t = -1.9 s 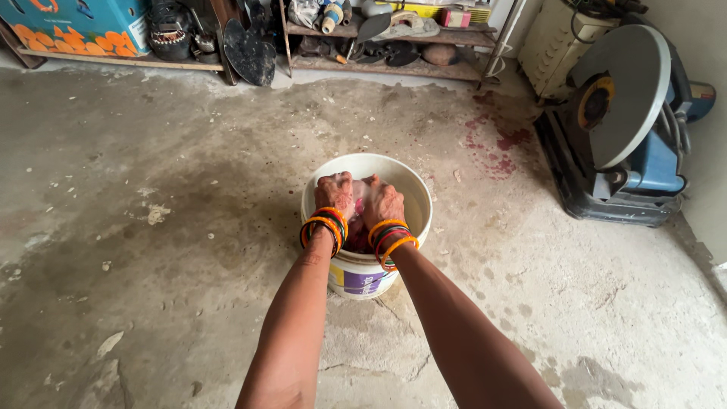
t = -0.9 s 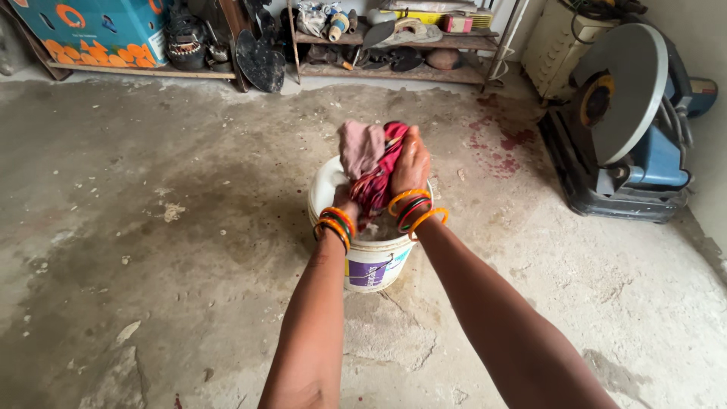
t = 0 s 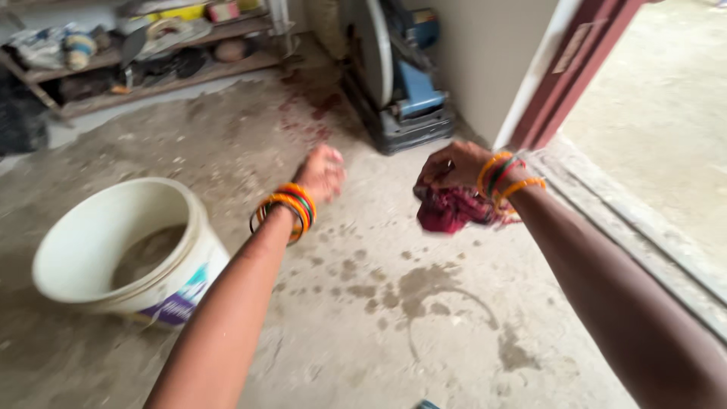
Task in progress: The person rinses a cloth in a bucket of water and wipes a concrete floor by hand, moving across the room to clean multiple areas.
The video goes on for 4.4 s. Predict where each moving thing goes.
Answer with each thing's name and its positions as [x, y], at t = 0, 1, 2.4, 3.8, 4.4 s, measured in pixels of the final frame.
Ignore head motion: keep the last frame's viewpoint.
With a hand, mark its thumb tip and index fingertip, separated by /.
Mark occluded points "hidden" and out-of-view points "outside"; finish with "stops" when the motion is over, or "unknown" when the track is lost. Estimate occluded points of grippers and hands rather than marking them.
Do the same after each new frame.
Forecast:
pink and red wet cloth bundle: [454, 209] [400, 237] [444, 173] [503, 210] [356, 264]
left hand: [337, 173]/[335, 157] [372, 248]/[380, 230] [436, 176]/[436, 160] [490, 220]/[493, 201] [346, 283]/[343, 262]
right hand: [435, 187]/[424, 176] [412, 247]/[412, 221] [437, 184]/[438, 168] [502, 222]/[500, 206] [352, 288]/[343, 268]

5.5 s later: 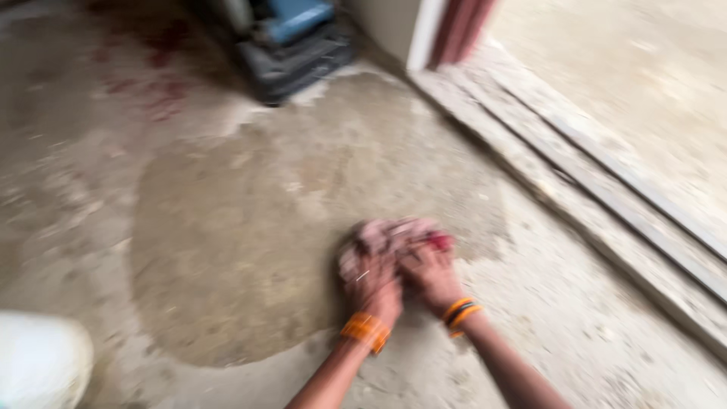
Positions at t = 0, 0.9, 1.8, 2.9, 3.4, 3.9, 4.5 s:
pink and red wet cloth bundle: [395, 245] [530, 231] [177, 315] [169, 393] [582, 332] [627, 326] [610, 313]
left hand: [398, 279]/[390, 246] [501, 235]/[506, 213] [154, 361]/[134, 338] outside/[159, 389] [582, 350]/[586, 312] [586, 316]/[591, 285] [573, 329]/[575, 299]
right hand: [410, 282]/[400, 255] [508, 239]/[512, 221] [167, 362]/[148, 337] outside [563, 359]/[568, 333] [588, 321]/[594, 300] [613, 341]/[613, 316]

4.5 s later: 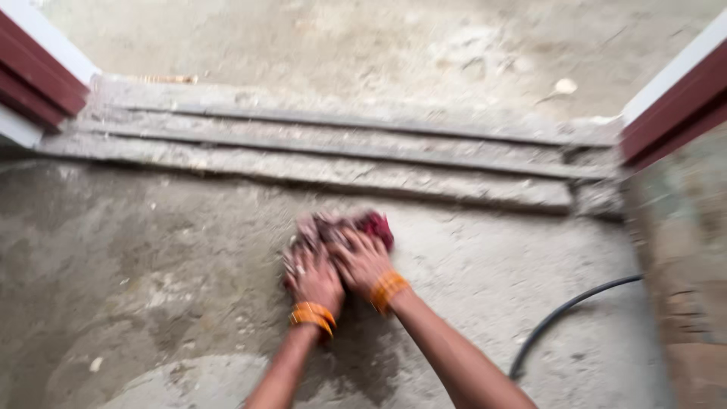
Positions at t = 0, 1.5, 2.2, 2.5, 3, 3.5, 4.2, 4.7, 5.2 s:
pink and red wet cloth bundle: [338, 239] [507, 288] [164, 366] outside outside outside [226, 404] outside outside
left hand: [331, 267]/[320, 243] [489, 318]/[477, 278] outside/[91, 393] outside outside outside outside outside outside
right hand: [336, 262]/[328, 243] [485, 325]/[493, 298] [156, 403]/[149, 382] outside outside outside outside/[230, 387] outside outside

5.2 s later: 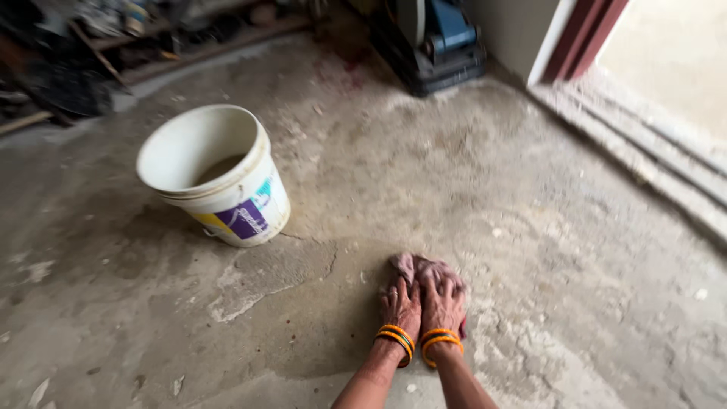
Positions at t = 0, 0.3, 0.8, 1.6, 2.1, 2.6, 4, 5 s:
pink and red wet cloth bundle: [427, 282] [352, 206] [227, 144] [275, 176] [252, 127] [248, 118] [239, 135] [583, 354]
left hand: [417, 300]/[415, 279] [357, 202]/[356, 188] [219, 146]/[204, 115] [246, 148]/[253, 153] [237, 112]/[259, 133] [199, 118]/[210, 97] [249, 127]/[242, 132] [531, 249]/[550, 249]
right hand: [419, 296]/[420, 268] [356, 202]/[362, 194] [232, 123]/[235, 116] [292, 189]/[296, 187] [195, 74]/[204, 86] [275, 70]/[260, 84] [231, 143]/[247, 131] [636, 369]/[646, 345]

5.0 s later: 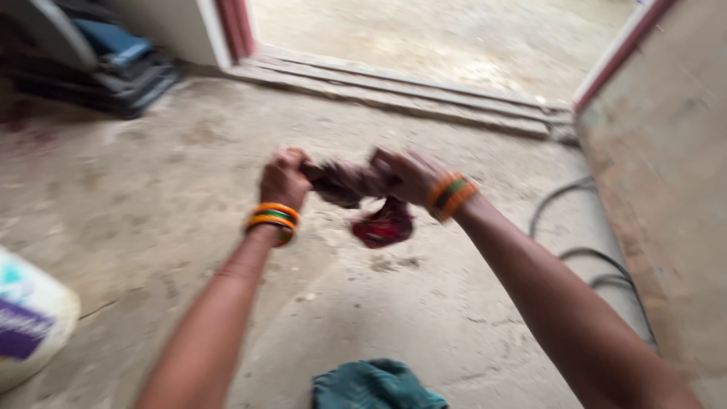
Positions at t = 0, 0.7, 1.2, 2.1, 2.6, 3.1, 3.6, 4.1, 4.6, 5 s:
pink and red wet cloth bundle: [363, 199] [472, 209] [521, 242] [554, 187] [583, 263] [499, 224] [349, 225] [512, 257] [412, 222] [361, 243]
black cable: [574, 252] [574, 252] [574, 252] [617, 235] [614, 253] stops
left hand: [299, 170]/[308, 161] [481, 215]/[472, 192] [536, 277]/[525, 253] [563, 202]/[557, 180] [589, 289]/[584, 268] [487, 223]/[479, 206] [337, 251]/[324, 240] [518, 292]/[511, 271] [389, 238]/[377, 221] [338, 279]/[333, 267]
right hand: [381, 181]/[374, 166] [476, 220]/[474, 200] [522, 282]/[531, 262] [552, 208]/[563, 188] [578, 304]/[595, 279] [475, 237]/[493, 209] [343, 265]/[346, 241] [521, 301]/[525, 277] [389, 250]/[393, 228] [352, 281]/[347, 259]

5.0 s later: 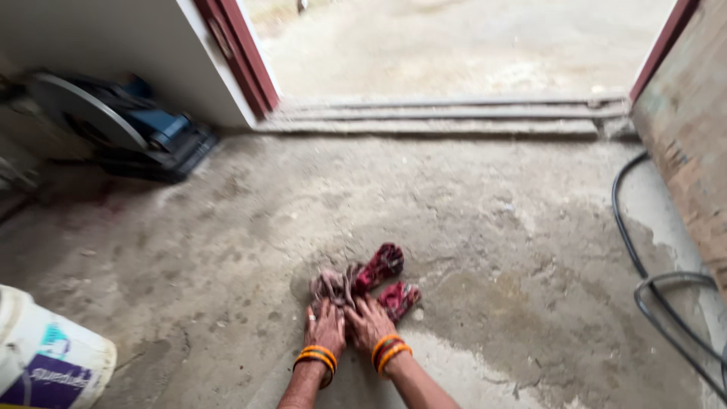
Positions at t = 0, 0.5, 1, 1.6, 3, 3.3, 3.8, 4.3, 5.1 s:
pink and red wet cloth bundle: [363, 286] [358, 286] [298, 337] [298, 338] [268, 334] [346, 338] outside [374, 311] outside
left hand: [342, 325]/[339, 311] [344, 331]/[334, 307] [265, 380]/[259, 346] [274, 377]/[264, 339] [251, 377]/[238, 346] [368, 387]/[333, 333] outside [287, 349]/[296, 328] outside/[435, 393]
right hand: [351, 328]/[346, 304] [356, 328]/[347, 295] [279, 383]/[274, 348] [272, 374]/[269, 348] [257, 384]/[247, 347] [376, 386]/[363, 354] outside [353, 337]/[343, 307] outside

